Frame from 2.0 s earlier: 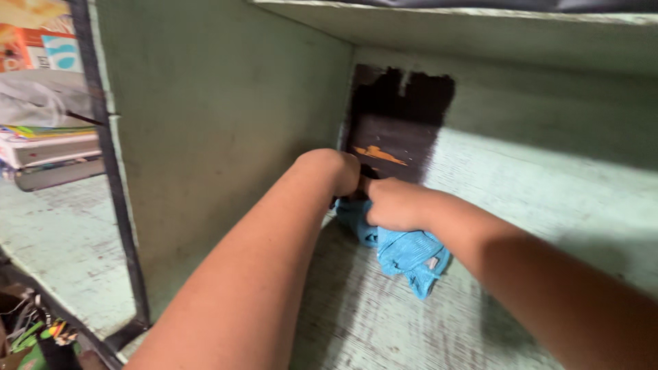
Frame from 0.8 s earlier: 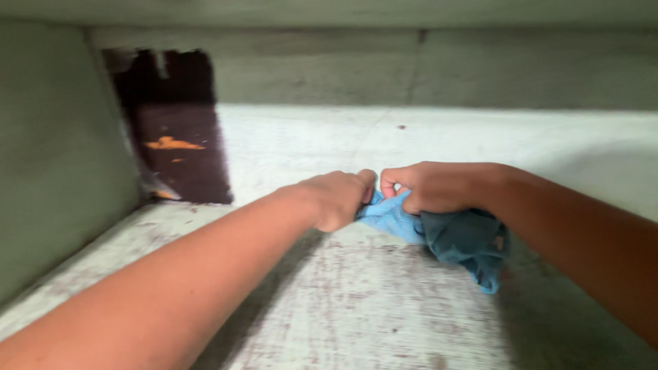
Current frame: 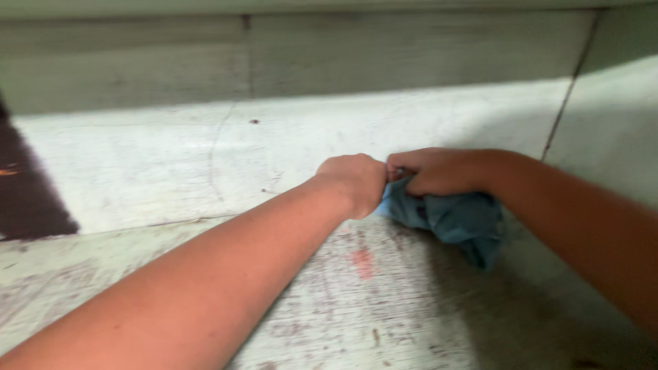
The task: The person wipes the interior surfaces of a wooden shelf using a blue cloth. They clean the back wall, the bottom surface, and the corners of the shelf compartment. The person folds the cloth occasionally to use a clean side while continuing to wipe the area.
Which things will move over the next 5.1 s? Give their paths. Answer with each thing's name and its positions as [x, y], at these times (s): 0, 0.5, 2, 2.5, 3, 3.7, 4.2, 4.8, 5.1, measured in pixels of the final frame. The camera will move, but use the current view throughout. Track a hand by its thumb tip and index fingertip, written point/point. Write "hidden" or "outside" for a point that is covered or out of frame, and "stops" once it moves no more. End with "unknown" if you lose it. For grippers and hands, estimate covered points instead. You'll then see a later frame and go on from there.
blue cloth: [447, 216] [484, 191] [576, 168] [502, 173] [527, 126] [501, 177] [504, 194] [525, 170] [547, 173]
left hand: [366, 191]/[370, 194] [383, 166]/[399, 166] [415, 185]/[422, 182] [518, 108]/[506, 100] [496, 151]/[508, 106] [454, 167]/[475, 129] [465, 186]/[475, 149] [532, 123]/[516, 111] [551, 95]/[550, 83]
right hand: [411, 193]/[395, 185] [448, 172]/[423, 170] [559, 109]/[563, 89] [525, 118]/[536, 98] [570, 71]/[579, 43] [538, 149]/[552, 122] [520, 176]/[525, 180] [547, 132]/[547, 80] [599, 120]/[575, 116]

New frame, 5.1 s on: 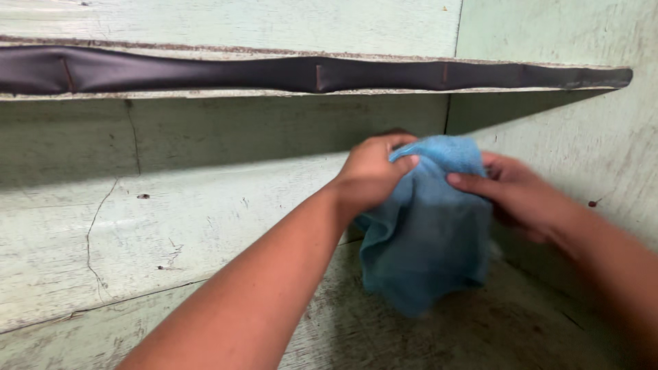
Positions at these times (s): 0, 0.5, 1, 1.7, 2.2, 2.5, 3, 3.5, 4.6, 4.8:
blue cloth: [427, 221] [502, 207] [500, 209] [496, 186] [452, 243] [478, 256] [534, 231] [504, 240] [497, 237] [502, 235]
left hand: [417, 159]/[417, 149] [496, 195]/[480, 150] [546, 211]/[505, 146] [525, 182]/[509, 149] [439, 144]/[479, 168] [453, 180]/[430, 164] [513, 202]/[490, 175] [492, 177]/[477, 173] [453, 172]/[445, 165] [404, 184]/[398, 150]
right hand: [453, 178]/[441, 172] [500, 149]/[511, 136] [551, 193]/[537, 167] [555, 188]/[551, 148] [474, 207]/[485, 134] [484, 197]/[493, 171] [518, 159]/[524, 143] [508, 195]/[494, 160] [514, 173]/[494, 166] [529, 167]/[513, 157]

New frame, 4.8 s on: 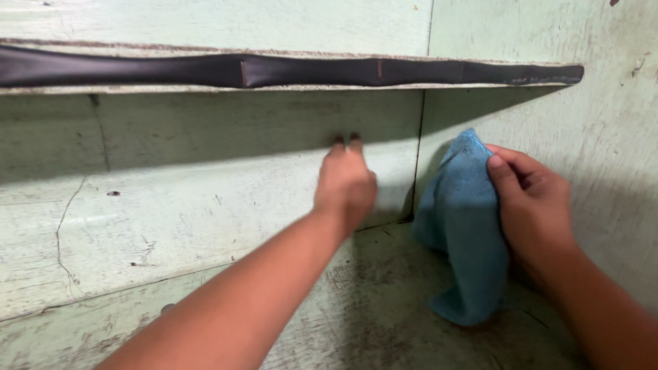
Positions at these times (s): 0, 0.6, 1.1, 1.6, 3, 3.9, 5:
blue cloth: [466, 226] [442, 206] [447, 175] [461, 179] [469, 189] [460, 194] [458, 164]
left hand: [375, 178]/[370, 144] [412, 145]/[405, 145] [494, 187]/[483, 138] [398, 276]/[408, 239] [374, 260]/[362, 224] [373, 275]/[366, 232] [427, 222]/[404, 183]
right hand: [490, 158]/[477, 149] [510, 179]/[496, 162] [479, 184]/[466, 163] [439, 205]/[430, 157] [452, 214]/[435, 177] [449, 217]/[428, 183] [432, 193]/[423, 157]

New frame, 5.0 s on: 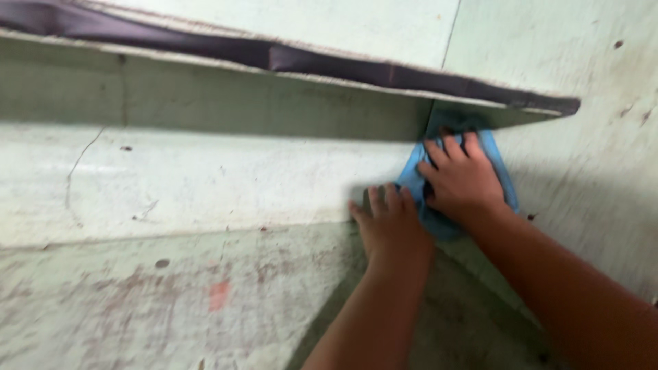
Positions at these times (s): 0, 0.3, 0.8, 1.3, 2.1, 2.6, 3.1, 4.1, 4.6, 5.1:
blue cloth: [455, 175] [453, 180] [474, 204] [484, 205] [468, 160] [470, 149] [493, 158] [535, 176] [553, 179] [569, 201]
left hand: [418, 225]/[402, 186] [419, 238]/[408, 193] [424, 236]/[415, 190] [423, 230]/[413, 185] [417, 214]/[403, 172] [412, 200]/[397, 166] [416, 204]/[404, 169] [431, 209]/[424, 172] [434, 205]/[426, 167] [435, 204]/[430, 168]
right hand: [427, 199]/[424, 164] [423, 190]/[415, 166] [443, 212]/[434, 190] [457, 207]/[446, 180] [437, 180]/[430, 142] [442, 169]/[436, 140] [460, 184]/[447, 155] [494, 206]/[477, 168] [508, 210]/[498, 171] [535, 238]/[528, 190]

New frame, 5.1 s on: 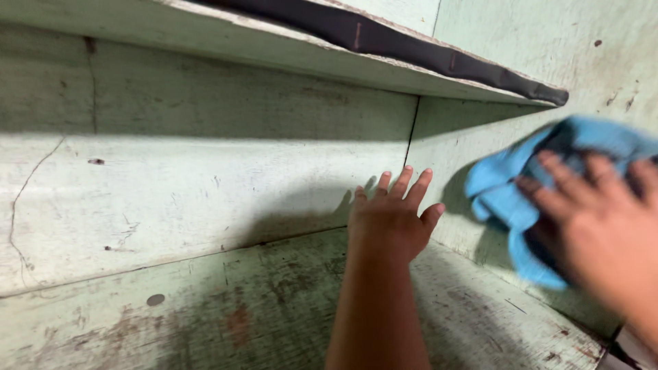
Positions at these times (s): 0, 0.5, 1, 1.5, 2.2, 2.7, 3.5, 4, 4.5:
blue cloth: [560, 195] [567, 214] [577, 243] [520, 198] [519, 197] [523, 207] [508, 223] [510, 225] [553, 209]
left hand: [440, 207]/[426, 172] [467, 218]/[454, 179] [465, 278]/[460, 238] [329, 341]/[347, 286] [312, 237]/[321, 192] [319, 234]/[323, 179] [307, 234]/[317, 186] [311, 241]/[321, 191] [312, 255]/[320, 204]
right hand: [532, 232]/[522, 188] [533, 238]/[515, 193] [538, 266]/[513, 221] [488, 222]/[467, 189] [493, 217]/[473, 184] [494, 225]/[473, 188] [489, 241]/[463, 208] [486, 241]/[467, 201] [517, 227]/[509, 181]

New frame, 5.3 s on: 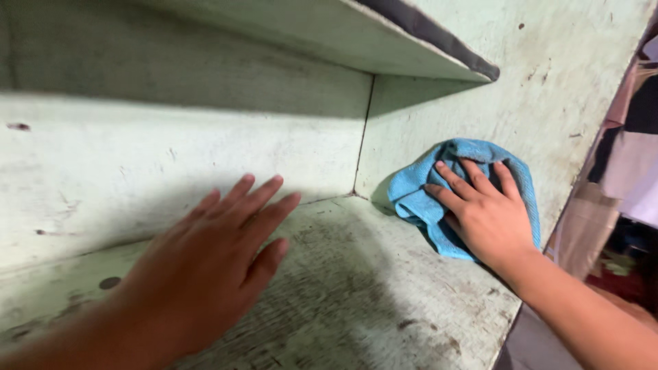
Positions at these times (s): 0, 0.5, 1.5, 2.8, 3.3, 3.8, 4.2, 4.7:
blue cloth: [468, 197] [466, 214] [410, 176] [390, 133] [385, 139] [392, 135] [392, 138] [469, 151]
left hand: [281, 248]/[286, 199] [303, 249]/[309, 200] [316, 207]/[320, 166] [317, 217]/[325, 174] [312, 215]/[319, 172] stops
right hand: [445, 217]/[429, 186] [448, 231]/[421, 199] [387, 193]/[373, 159] [369, 158]/[365, 130] [362, 165]/[359, 132] [371, 169]/[363, 137] [371, 159]/[367, 129] [438, 173]/[440, 135]

